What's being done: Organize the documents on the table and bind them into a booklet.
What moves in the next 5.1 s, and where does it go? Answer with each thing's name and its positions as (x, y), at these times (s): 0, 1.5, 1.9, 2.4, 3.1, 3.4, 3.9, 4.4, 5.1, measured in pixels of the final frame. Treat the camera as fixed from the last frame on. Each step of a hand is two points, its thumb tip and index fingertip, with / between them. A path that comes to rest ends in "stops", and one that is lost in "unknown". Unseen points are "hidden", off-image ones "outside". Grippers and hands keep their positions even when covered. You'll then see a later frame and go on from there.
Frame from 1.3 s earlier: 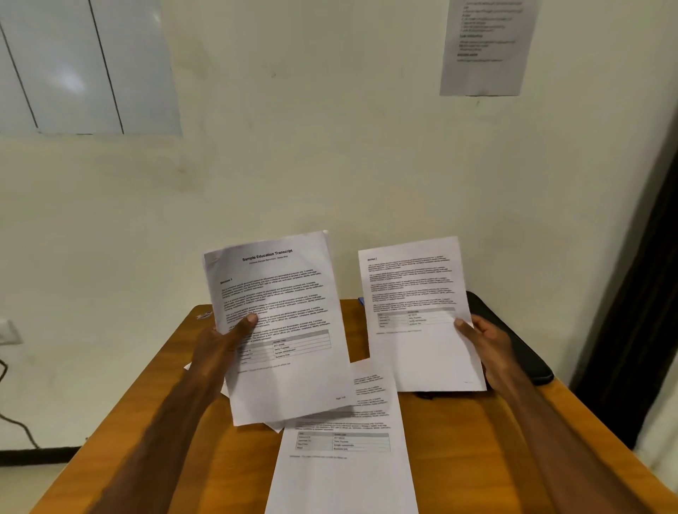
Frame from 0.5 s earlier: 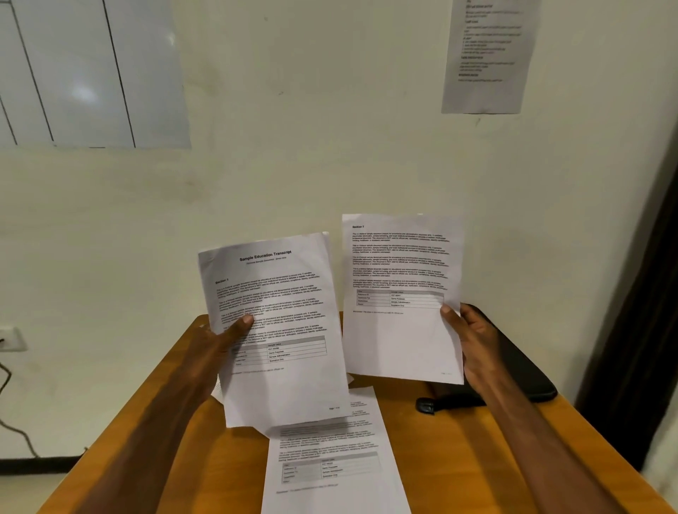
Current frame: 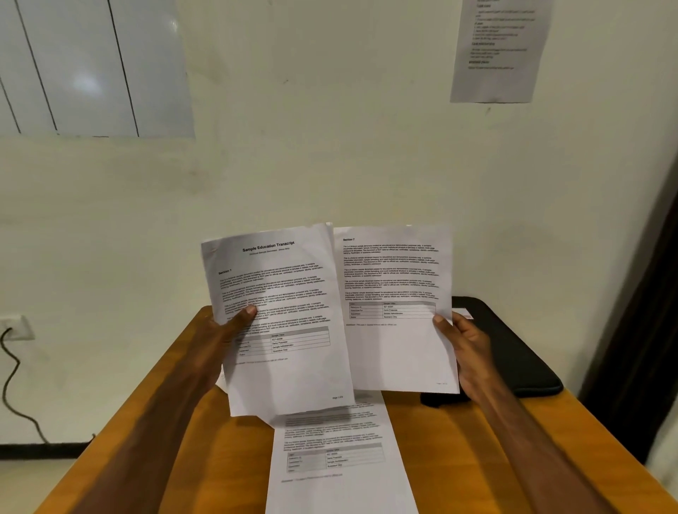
stack of printed pages with title sheet: (280, 321) (276, 324) (305, 336) (308, 332) (321, 349) (326, 350) (324, 347) (304, 333) (207, 326)
printed paper sheet: (396, 307) (408, 313) (388, 328) (370, 328) hidden hidden hidden hidden hidden
left hand: (253, 310)/(252, 305) (249, 311)/(250, 307) (270, 313)/(275, 314) (266, 312)/(274, 314) (293, 337)/(288, 332) (299, 350)/(295, 343) (298, 353)/(292, 346) (279, 343)/(275, 337) (187, 337)/(179, 336)
right hand: (437, 321)/(436, 313) (442, 332)/(441, 323) (395, 340)/(393, 332) (374, 326)/(361, 331) (349, 344)/(351, 337) (348, 344)/(352, 338) (348, 343)/(353, 336) (384, 345)/(380, 370) (355, 420)/(389, 410)

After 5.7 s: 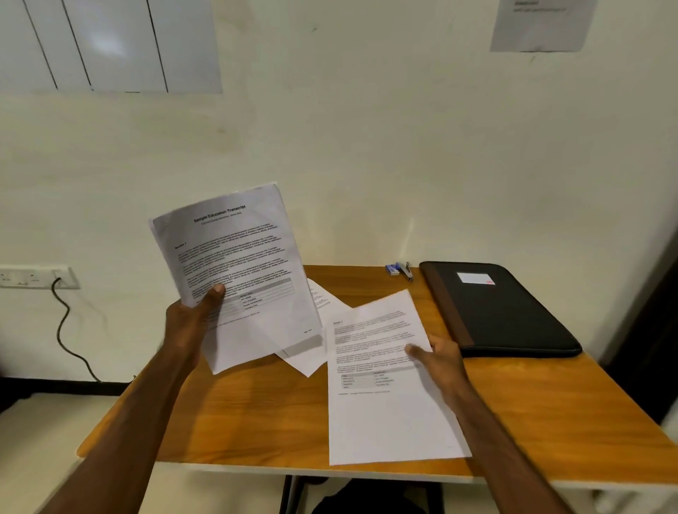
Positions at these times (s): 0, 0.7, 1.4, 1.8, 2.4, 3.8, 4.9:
stack of printed pages with title sheet: (239, 279) (282, 289) (286, 290) (291, 290) (342, 297) (350, 311) (231, 291)
printed paper sheet: (388, 376) (426, 310) (421, 307) (421, 305) (416, 302) hidden hidden
left hand: (221, 287)/(215, 286) (259, 294)/(260, 286) (263, 296)/(262, 286) (269, 293)/(269, 282) (302, 278)/(315, 284) (323, 313)/(317, 307) (209, 300)/(207, 304)
right hand: (408, 348)/(412, 342) (461, 290)/(462, 286) (456, 288)/(456, 285) (454, 283)/(454, 279) (394, 273)/(389, 272) (382, 296)/(380, 296) (341, 305)/(366, 305)

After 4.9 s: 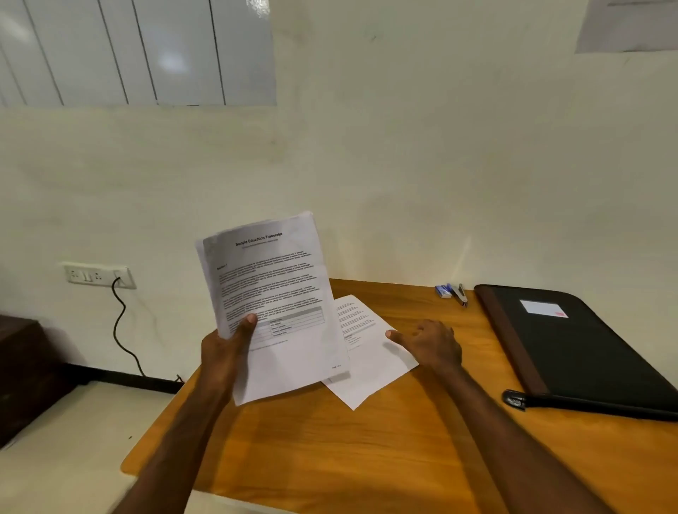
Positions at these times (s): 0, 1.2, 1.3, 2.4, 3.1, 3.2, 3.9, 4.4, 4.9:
stack of printed pages with title sheet: (275, 309) (277, 323) (282, 323) (347, 328) (432, 327) (431, 330) (408, 339) (404, 343) (364, 329)
printed paper sheet: (368, 349) (383, 340) (393, 332) (515, 324) (518, 326) (509, 326) (476, 308) hidden hidden
left hand: (253, 318)/(250, 321) (256, 328)/(252, 331) (264, 329)/(260, 329) (322, 331)/(319, 325) (388, 316)/(394, 320) (385, 317)/(391, 322) (361, 324)/(365, 324) (368, 336)/(364, 327) (334, 337)/(328, 333)
right hand: (388, 330)/(413, 331) (418, 325)/(418, 326) (438, 327)/(439, 327) (577, 352)/(575, 343) (523, 346)/(521, 339) (513, 351)/(510, 343) (470, 346)/(458, 344) (457, 355)/(444, 344) (450, 336)/(431, 342)

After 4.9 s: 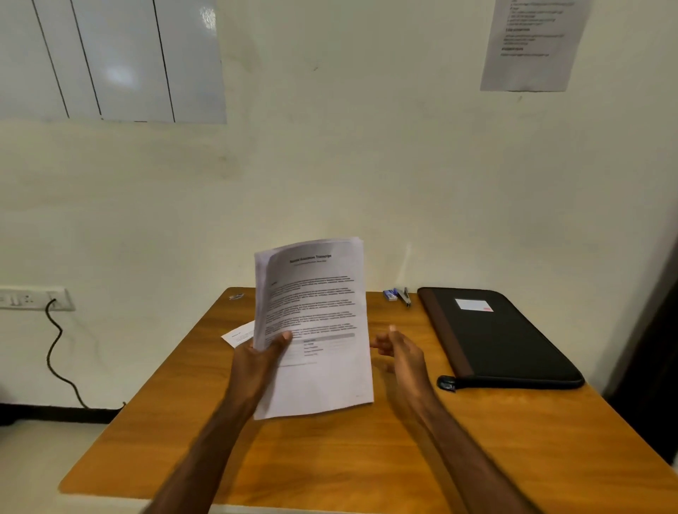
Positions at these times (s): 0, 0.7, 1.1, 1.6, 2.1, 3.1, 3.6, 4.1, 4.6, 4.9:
stack of printed pages with title sheet: (312, 329) (202, 325) (197, 328) (226, 317) (280, 302) (345, 311) (367, 306) (367, 299) (356, 329) (352, 328)
printed paper sheet: (242, 336) (281, 334) (283, 332) (321, 288) (442, 292) (489, 301) (530, 275) hidden hidden hidden
left hand: (284, 338)/(279, 335) (178, 332)/(174, 334) (174, 336)/(170, 337) (205, 324)/(201, 324) (258, 309)/(254, 304) (310, 299)/(317, 307) (327, 297)/(333, 302) (325, 294)/(335, 291) (320, 319)/(326, 318) (318, 303)/(324, 306)
right hand: (390, 330)/(375, 338) (296, 333)/(328, 317) (301, 338)/(318, 333) (373, 317)/(374, 309) (452, 318)/(447, 309) (431, 324)/(426, 313) (429, 310)/(413, 307) (409, 307)/(400, 298) (389, 321)/(392, 316) (400, 289)/(392, 295)

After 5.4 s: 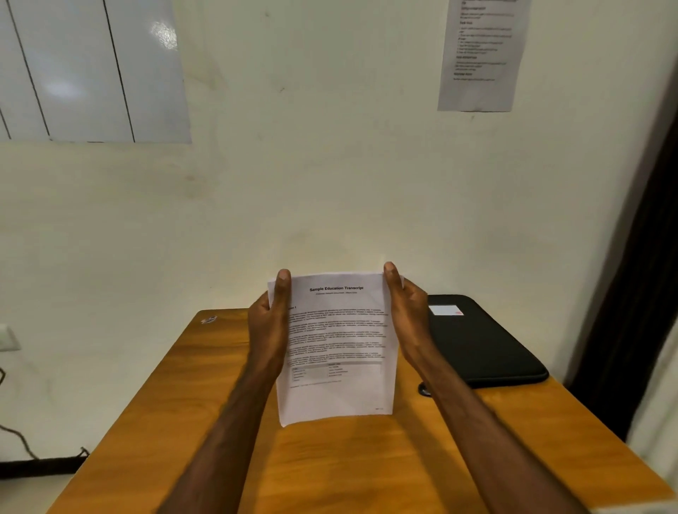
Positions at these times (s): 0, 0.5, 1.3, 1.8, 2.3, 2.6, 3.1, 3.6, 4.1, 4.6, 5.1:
stack of printed pages with title sheet: (336, 348) (344, 353) (344, 354) (352, 340) (350, 347) (349, 350) (353, 350) (352, 354) (352, 350) (347, 345) (348, 346)
left hand: (285, 276)/(301, 301) (283, 274)/(306, 308) (315, 313)/(311, 315) (321, 309)/(322, 311) (322, 340)/(321, 338) (321, 330)/(319, 330) (301, 280)/(312, 305) (297, 279)/(310, 309) (302, 274)/(310, 310) (303, 281)/(319, 306) (307, 287)/(321, 303)
right hand: (389, 268)/(378, 293) (393, 271)/(391, 294) (378, 288)/(371, 301) (381, 316)/(378, 317) (375, 334)/(376, 332) (389, 305)/(385, 304) (403, 264)/(404, 299) (400, 272)/(404, 296) (399, 267)/(387, 288) (394, 271)/(387, 293) (392, 274)/(387, 297)

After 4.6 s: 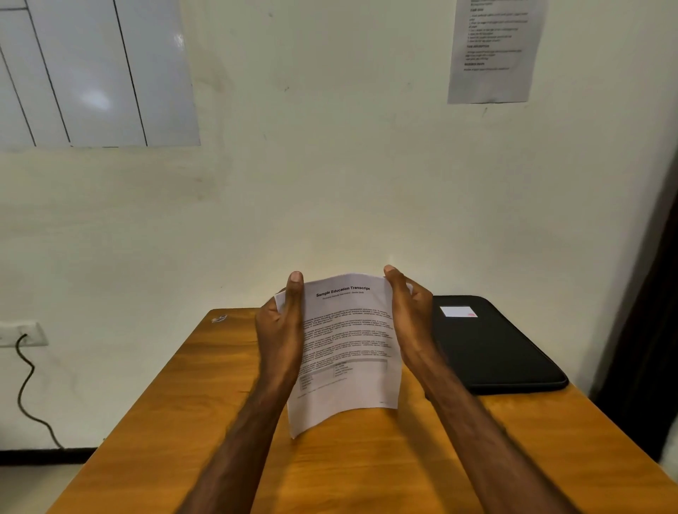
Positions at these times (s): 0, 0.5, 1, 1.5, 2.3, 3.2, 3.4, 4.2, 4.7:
stack of printed pages with title sheet: (342, 347) (343, 348) (347, 354) (347, 366) (339, 361) (337, 356) (338, 344) (344, 314) (335, 330)
left hand: (296, 280)/(314, 307) (301, 287)/(317, 303) (306, 280)/(319, 294) (297, 278)/(314, 297) (275, 266)/(291, 282) (281, 286)/(295, 295) (293, 319)/(308, 323) (282, 338)/(296, 350) (286, 280)/(305, 291)
right hand: (392, 270)/(385, 294) (391, 274)/(386, 298) (403, 271)/(387, 285) (393, 266)/(378, 278) (393, 265)/(381, 274) (390, 265)/(379, 273) (393, 253)/(382, 259) (396, 229)/(392, 240) (388, 239)/(377, 245)

